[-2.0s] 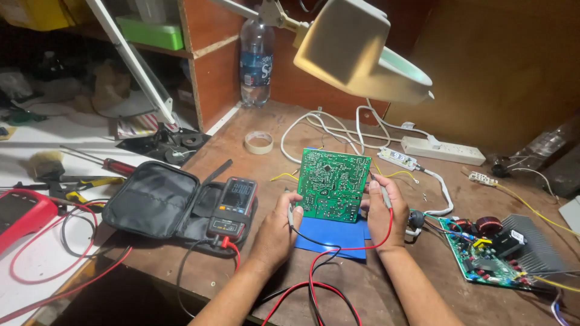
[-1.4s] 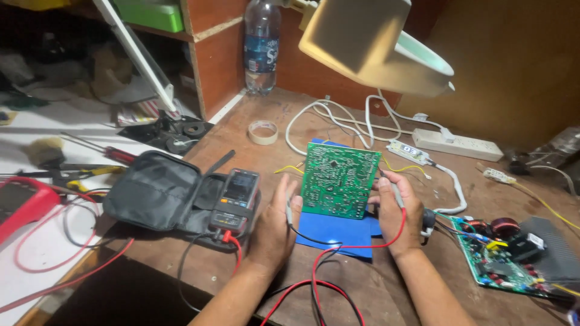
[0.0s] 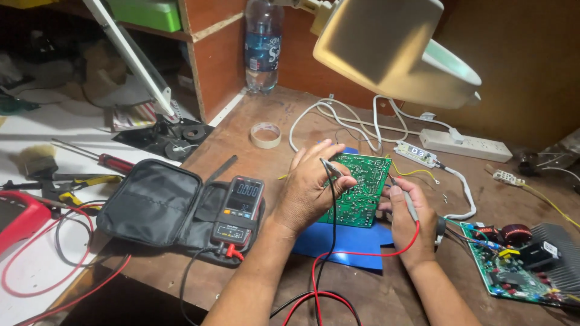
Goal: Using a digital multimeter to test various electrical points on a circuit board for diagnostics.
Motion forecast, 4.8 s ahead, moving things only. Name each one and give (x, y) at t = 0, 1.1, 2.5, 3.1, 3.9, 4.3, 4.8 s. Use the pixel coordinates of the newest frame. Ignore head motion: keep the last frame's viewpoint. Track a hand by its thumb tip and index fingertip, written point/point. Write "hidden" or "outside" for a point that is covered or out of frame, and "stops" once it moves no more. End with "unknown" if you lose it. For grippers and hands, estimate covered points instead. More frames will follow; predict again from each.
red-lead multimeter probe: (408, 202) (407, 204) (405, 238) (399, 234) stops
right hand: (394, 188)/(390, 180) (394, 189)/(389, 179) (389, 222)/(382, 222) (386, 219)/(379, 215) stops

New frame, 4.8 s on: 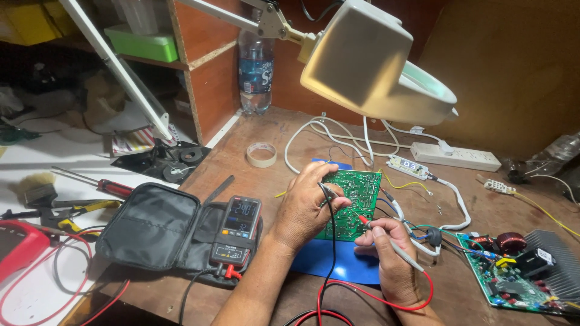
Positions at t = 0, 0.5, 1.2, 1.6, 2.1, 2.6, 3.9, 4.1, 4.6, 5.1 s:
red-lead multimeter probe: (391, 244) (394, 241) (394, 242) (391, 243) (391, 245) (407, 246) (324, 234) (352, 218) (381, 267) (431, 249)
black-lead multimeter probe: (327, 192) (329, 189) (328, 188) (326, 188) (323, 193) (323, 205) (405, 253) (400, 272) (403, 272) (392, 296)
left hand: (348, 201)/(343, 196) (347, 201)/(343, 194) (349, 200)/(342, 193) (346, 200)/(341, 194) (344, 204)/(341, 198) (342, 215)/(332, 205) (347, 207)/(350, 191) (348, 199)/(364, 187) (385, 275)/(410, 235) (316, 293)/(384, 239)
right hand: (378, 229)/(373, 225) (379, 227)/(376, 221) (380, 227)/(374, 222) (378, 230)/(373, 226) (377, 232)/(371, 228) (388, 235)/(391, 223) (420, 254)/(391, 232) (381, 259)/(375, 246) (388, 285)/(364, 265) (422, 265)/(408, 260)

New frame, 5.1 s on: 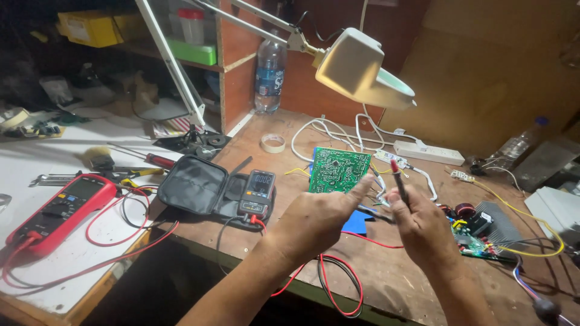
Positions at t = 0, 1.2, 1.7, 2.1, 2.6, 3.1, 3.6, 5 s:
red-lead multimeter probe: (401, 188) (305, 152) (391, 196) (450, 156) (458, 135) (395, 157) (376, 170) (330, 165)
black-lead multimeter probe: (374, 213) (429, 186) (365, 187) (324, 174) (346, 192) (386, 172) (399, 178) (385, 209)
left hand: (324, 218)/(370, 176) (289, 188)/(301, 191) (376, 232)/(373, 232) (347, 207)/(351, 198) (341, 228)/(372, 188) (395, 215)/(413, 185) (375, 184)/(386, 171) (338, 168)/(343, 172)
right hand: (394, 196)/(386, 200) (430, 173)/(419, 167) (368, 182)/(341, 178) (423, 179)/(416, 176) (429, 177)/(418, 160) (397, 204)/(377, 207) (404, 198)/(382, 208) (386, 202)/(370, 193)

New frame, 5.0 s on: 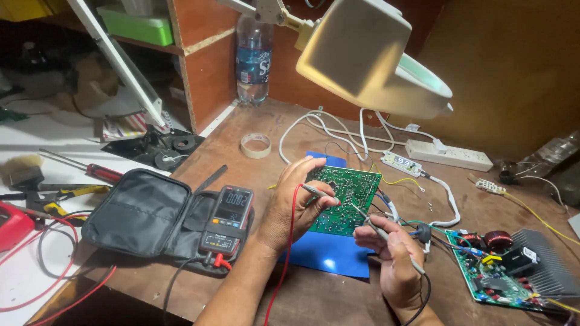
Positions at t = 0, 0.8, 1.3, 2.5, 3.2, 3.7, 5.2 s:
left hand: (327, 201)/(336, 201) (325, 201)/(332, 200) (325, 201)/(332, 201) (324, 200)/(332, 197) (325, 201)/(332, 198) (324, 201)/(332, 201) (323, 194)/(327, 192)
right hand: (394, 235)/(372, 218) (377, 232)/(372, 226) (376, 231)/(372, 226) (374, 225)/(370, 219) (373, 225)/(369, 219) (370, 224)/(365, 220) (367, 222)/(362, 218)

